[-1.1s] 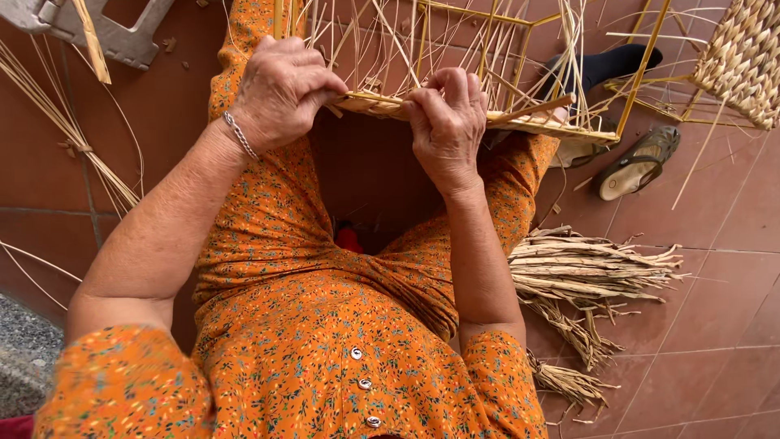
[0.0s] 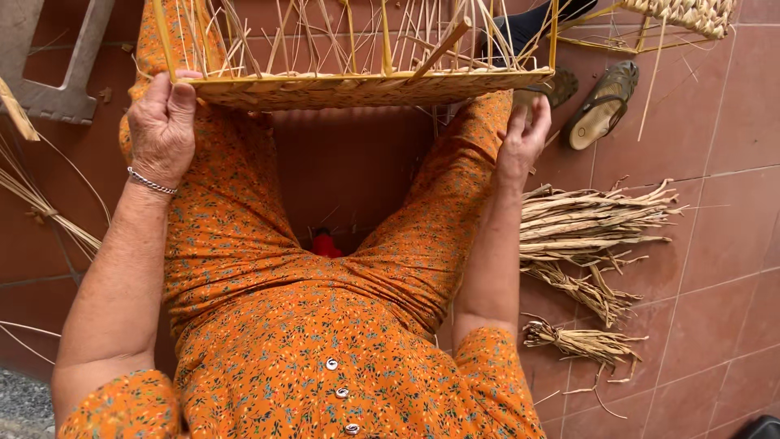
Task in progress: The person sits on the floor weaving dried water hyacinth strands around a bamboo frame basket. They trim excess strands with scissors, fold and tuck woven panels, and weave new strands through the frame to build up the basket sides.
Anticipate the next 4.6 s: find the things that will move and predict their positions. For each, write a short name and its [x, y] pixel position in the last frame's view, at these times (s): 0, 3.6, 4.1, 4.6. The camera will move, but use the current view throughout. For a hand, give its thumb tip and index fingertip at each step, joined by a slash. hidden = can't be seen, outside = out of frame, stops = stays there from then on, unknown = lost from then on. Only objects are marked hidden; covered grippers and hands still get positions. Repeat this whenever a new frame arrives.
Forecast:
yellow basket frame with woven panel: [363, 61] [355, 12] [351, 14] outside
left hand: [191, 76]/[198, 78] outside unknown
right hand: [526, 95]/[544, 82] [429, 21]/outside [433, 21]/outside [434, 31]/outside

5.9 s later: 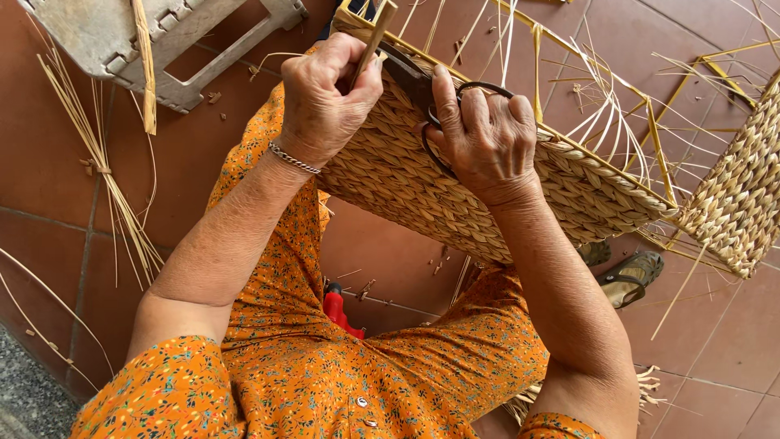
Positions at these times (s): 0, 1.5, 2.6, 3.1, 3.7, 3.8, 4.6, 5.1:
yellow basket frame with woven panel: [487, 159] [471, 174] [417, 159] [409, 169] [373, 173] [368, 174] [395, 212] [410, 222]
black metal scissors: [436, 104] [583, 334] [617, 353] [549, 343] [505, 394] [500, 388] hidden hidden
left hand: [375, 53]/[364, 63] [326, 108]/[318, 95] [306, 72]/[301, 60] [308, 97]/[305, 88] unknown
right hand: [425, 127]/[443, 70] [583, 324]/[572, 304] [593, 315]/[603, 305] [517, 319]/[553, 316] [489, 383]/[512, 372] [482, 381]/[506, 367] [483, 242]/[488, 230] [557, 267]/[579, 239]

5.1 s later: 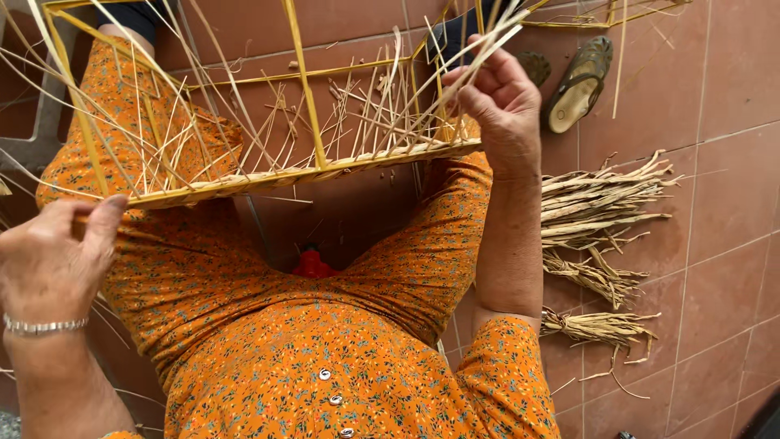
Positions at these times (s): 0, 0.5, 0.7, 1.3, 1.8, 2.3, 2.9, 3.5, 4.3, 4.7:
yellow basket frame with woven panel: [299, 128] [288, 128] [290, 126] [285, 120] [287, 120] [288, 127] [287, 122] [300, 149] stops
left hand: [120, 206]/[99, 208] [393, 157]/[378, 132] [385, 133]/[384, 116] [368, 104]/[353, 47] [350, 87]/[342, 36] [390, 141]/[392, 104] [382, 125]/[381, 91] [374, 203]/[369, 183] [372, 205]/[365, 202] [372, 207]/[365, 203]
right hand: [464, 86]/[473, 46] [436, 112]/[440, 100] [435, 115]/[441, 100] [439, 92]/[438, 66] [437, 47]/[434, 21] [459, 34]/[451, 13] [452, 96]/[449, 76] [387, 187]/[390, 185] [386, 209]/[387, 217] [393, 217]/[393, 225]

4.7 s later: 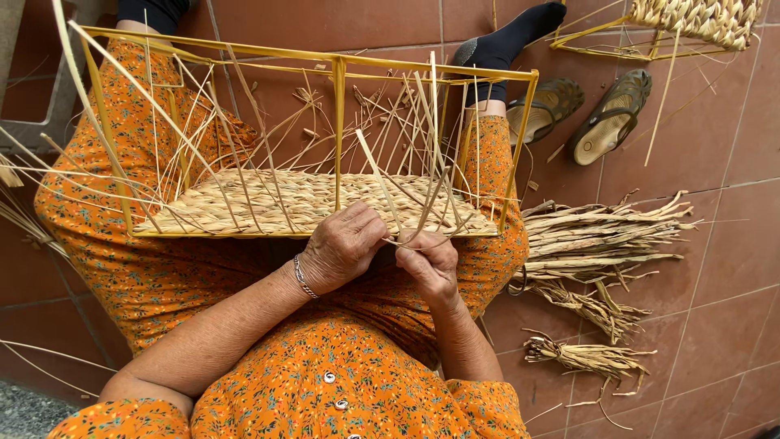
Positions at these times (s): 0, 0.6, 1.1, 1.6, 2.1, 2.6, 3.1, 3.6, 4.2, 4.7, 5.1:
yellow basket frame with woven panel: [319, 168] [323, 172] [319, 163] [310, 155] [307, 169] [302, 144] [307, 78] [344, 245] stops
long dried water hyacinth strand: [9, 173] [9, 173] [9, 173] [9, 173] [9, 173] [9, 173] [9, 173] outside [217, 201] [307, 338] [331, 333]
left hand: [381, 237]/[375, 235] [384, 217]/[383, 199] [383, 186]/[373, 158] [375, 160]/[383, 137] [366, 164]/[361, 127] [149, 187]/[138, 174] [142, 136]/[140, 132] [46, 88]/[27, 76] [300, 276]/[303, 268] [334, 305]/[339, 295] [343, 309]/[348, 298]
right hand: [402, 251]/[401, 258] [404, 216]/[399, 220] [400, 177]/[400, 160] [408, 163]/[410, 139] [399, 221]/[402, 212] [516, 179]/[535, 165] [555, 88]/[574, 74] [473, 160]/[482, 148] [340, 256]/[332, 246] [363, 314]/[376, 287] [357, 310]/[361, 307]

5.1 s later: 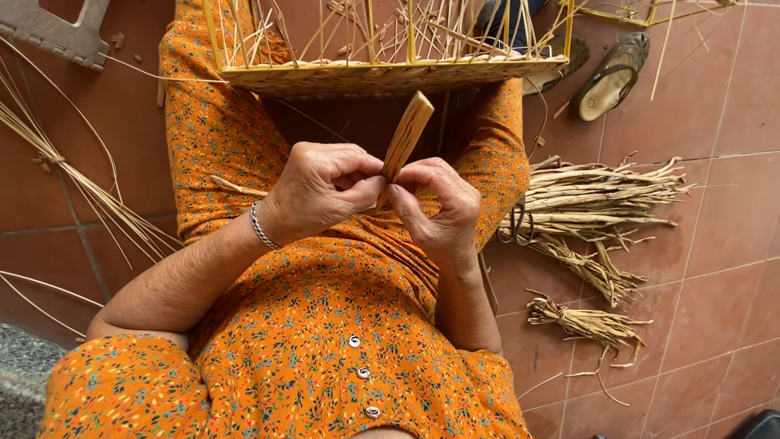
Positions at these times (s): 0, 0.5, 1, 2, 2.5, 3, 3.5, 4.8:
long dried water hyacinth strand: [372, 199] [383, 197] [377, 188] [397, 204] [416, 225] [446, 197] [517, 171] [464, 164]
thin split water hyacinth strip: hidden hidden hidden hidden hidden hidden [511, 189] [528, 192]
left hand: [382, 181]/[387, 172] [383, 191]/[380, 190] [383, 189]/[387, 176] [405, 208]/[406, 196] [419, 213]/[433, 221] [410, 233]/[429, 230] [380, 242]/[394, 249] [363, 199]/[370, 191]
right hand: [394, 186]/[400, 178] [398, 196]/[402, 194] [411, 183]/[416, 176] [444, 166]/[432, 159] [489, 150]/[473, 153] [548, 120]/[532, 120] [628, 111]/[609, 112] [550, 233]/[541, 235]

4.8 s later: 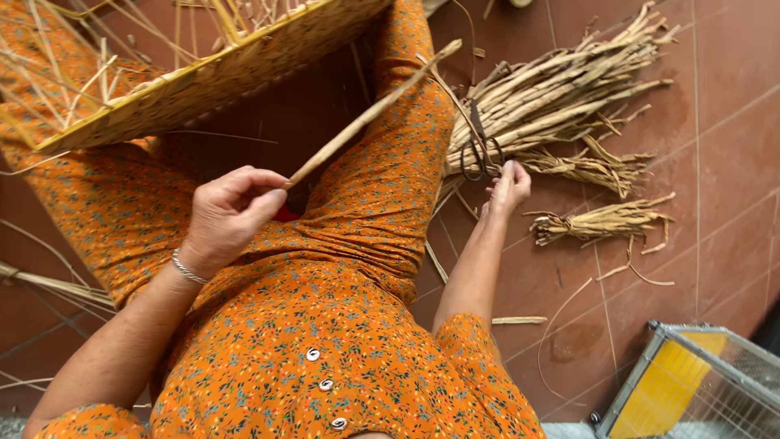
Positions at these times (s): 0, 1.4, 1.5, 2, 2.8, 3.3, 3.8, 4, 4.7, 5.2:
yellow basket frame with woven panel: [195, 55] [195, 55] [195, 55] [195, 55] [195, 55] [195, 55] [195, 55] [195, 55] outside outside
long dried water hyacinth strand: [372, 112] [324, 110] [326, 109] [336, 114] [335, 92] [294, 107] [173, 174] [171, 148] [74, 109] [67, 113]
thin split water hyacinth strip: [463, 112] [432, 112] [432, 112] [432, 112] hidden hidden hidden hidden hidden hidden
left hand: [279, 194]/[282, 183] [227, 255]/[227, 249] [226, 261]/[229, 255] [219, 279]/[222, 273] [172, 233]/[176, 236] [117, 228]/[121, 229] [79, 232]/[64, 237] [80, 217]/[64, 218] [67, 102]/[63, 97] [59, 101]/[68, 96]
right hand: [514, 144]/[508, 149] [329, 93]/[318, 90] [345, 76]/[333, 71] outside outside outside [252, 116]/[230, 92] [131, 198]/[110, 183] [62, 98]/[79, 105] [41, 95]/[60, 107]

